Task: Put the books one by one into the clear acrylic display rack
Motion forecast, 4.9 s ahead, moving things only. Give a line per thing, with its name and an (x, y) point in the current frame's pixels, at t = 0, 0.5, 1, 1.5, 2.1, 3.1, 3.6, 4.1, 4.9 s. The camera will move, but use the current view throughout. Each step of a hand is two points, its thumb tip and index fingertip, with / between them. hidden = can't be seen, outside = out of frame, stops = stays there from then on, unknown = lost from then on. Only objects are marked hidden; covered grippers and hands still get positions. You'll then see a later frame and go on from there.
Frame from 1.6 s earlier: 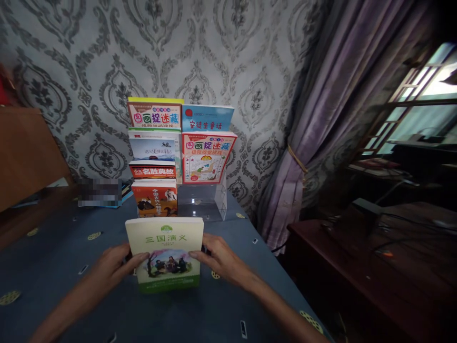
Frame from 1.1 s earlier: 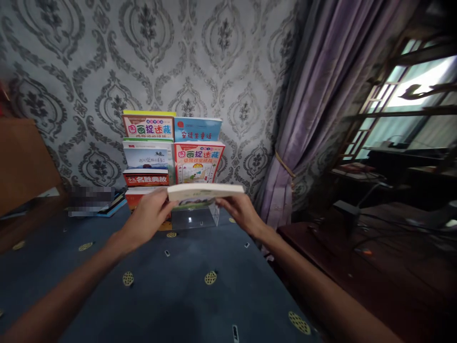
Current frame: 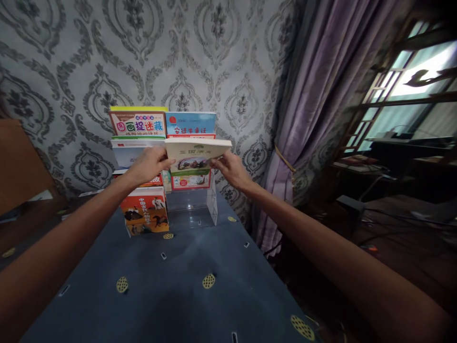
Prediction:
left hand: (174, 161)/(177, 160) (176, 158)/(176, 159) (172, 148)/(174, 126) (167, 150)/(173, 137) (162, 145)/(166, 136) (163, 140)/(170, 138) (158, 138)/(165, 134) (161, 139)/(168, 138) (166, 145)/(168, 136)
right hand: (212, 161)/(210, 157) (210, 158)/(210, 157) (212, 160)/(209, 156) (213, 160)/(210, 152) (212, 162)/(208, 155) (203, 157)/(206, 159) stops

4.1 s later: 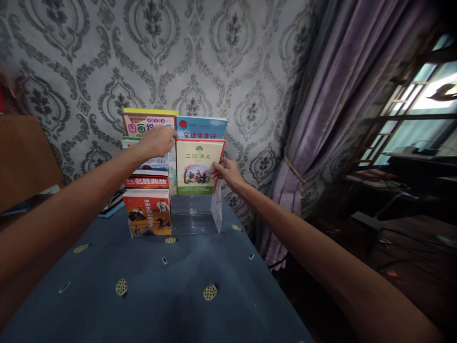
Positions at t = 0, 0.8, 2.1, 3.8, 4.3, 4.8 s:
left hand: (171, 142)/(178, 141) (175, 148)/(177, 139) (111, 236)/(114, 231) (92, 210)/(95, 201) stops

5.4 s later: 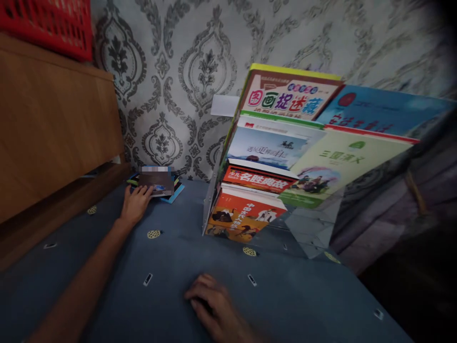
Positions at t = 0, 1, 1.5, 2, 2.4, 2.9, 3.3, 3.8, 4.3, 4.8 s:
dark blue book with gold title and brown back: (155, 182) (203, 307) (210, 323) (203, 321) (200, 325) (197, 327) (206, 328) (206, 330) (211, 337) outside
left hand: (150, 195)/(154, 188) outside (208, 288)/(213, 262) (182, 267)/(183, 255) (176, 270)/(169, 279) (175, 270)/(169, 274) (211, 301)/(211, 285) (185, 323)/(186, 297) outside/(209, 318) outside
right hand: (192, 301)/(184, 302) (242, 285)/(227, 274) (238, 310)/(226, 278) (229, 313)/(216, 290) (193, 342)/(187, 307) (211, 329)/(214, 277) (227, 325)/(223, 278) (230, 335)/(224, 285) outside/(236, 338) outside

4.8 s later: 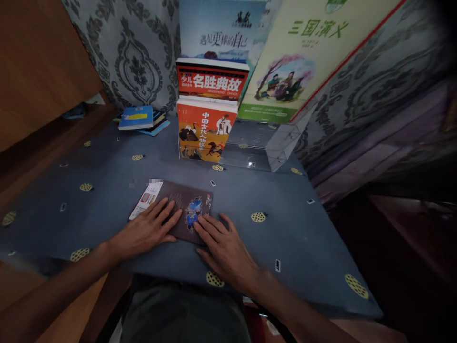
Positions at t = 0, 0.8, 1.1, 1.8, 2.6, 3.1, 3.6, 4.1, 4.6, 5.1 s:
dark blue book with gold title and brown back: (174, 211) (189, 218) (185, 201) (190, 208) stops
left hand: (174, 238)/(181, 212) (176, 228)/(171, 235) unknown
right hand: (196, 246)/(190, 225) (214, 225)/(208, 214) (220, 205)/(212, 207) (182, 194)/(179, 185) (203, 174)/(196, 166) (200, 179)/(194, 170) (181, 228)/(174, 209) (200, 230)/(198, 206) (203, 225)/(201, 205) (204, 216)/(202, 198)

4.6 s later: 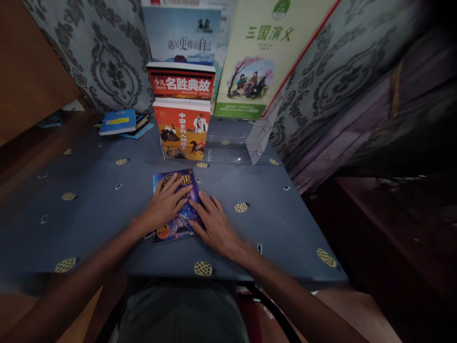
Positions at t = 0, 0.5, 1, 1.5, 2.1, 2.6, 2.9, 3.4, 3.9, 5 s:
dark blue book with gold title and brown back: (176, 204) (177, 204) (174, 203) (171, 207) (169, 211) (169, 209) (167, 208) (170, 208) (166, 208) (165, 209)
left hand: (185, 198)/(190, 186) (165, 186)/(161, 175) (152, 177)/(149, 171) (159, 174)/(161, 173) (157, 175)/(166, 175) unknown
right hand: (190, 220)/(187, 201) (190, 211)/(188, 195) (193, 206)/(189, 192) (193, 194)/(194, 184) (182, 191)/(178, 190) (194, 168)/(191, 178) (198, 167)/(194, 177) (201, 169)/(191, 175) (192, 173)/(178, 180) (190, 198)/(180, 171)

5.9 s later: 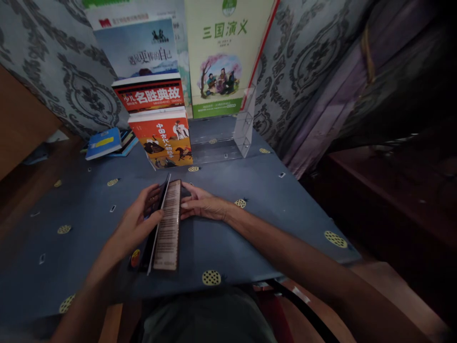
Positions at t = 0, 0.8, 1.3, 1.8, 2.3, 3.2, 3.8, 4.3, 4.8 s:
dark blue book with gold title and brown back: (156, 226) (148, 226) (152, 227) (154, 228) (155, 230) (148, 234) (154, 235) (162, 232) (165, 236)
left hand: (162, 207)/(162, 185) (140, 202)/(143, 188) (153, 208)/(153, 200) (154, 212)/(151, 200) (141, 218)/(144, 192) (134, 219)/(139, 193) (137, 219)/(149, 198) (178, 232)/(174, 223) (162, 235)/(173, 211)
right hand: (181, 207)/(170, 183) (176, 206)/(172, 187) (174, 208)/(172, 189) (169, 207)/(172, 190) (174, 209)/(174, 183) (192, 222)/(171, 226) (194, 229)/(186, 239) (199, 230)/(186, 238) (194, 231)/(179, 243)

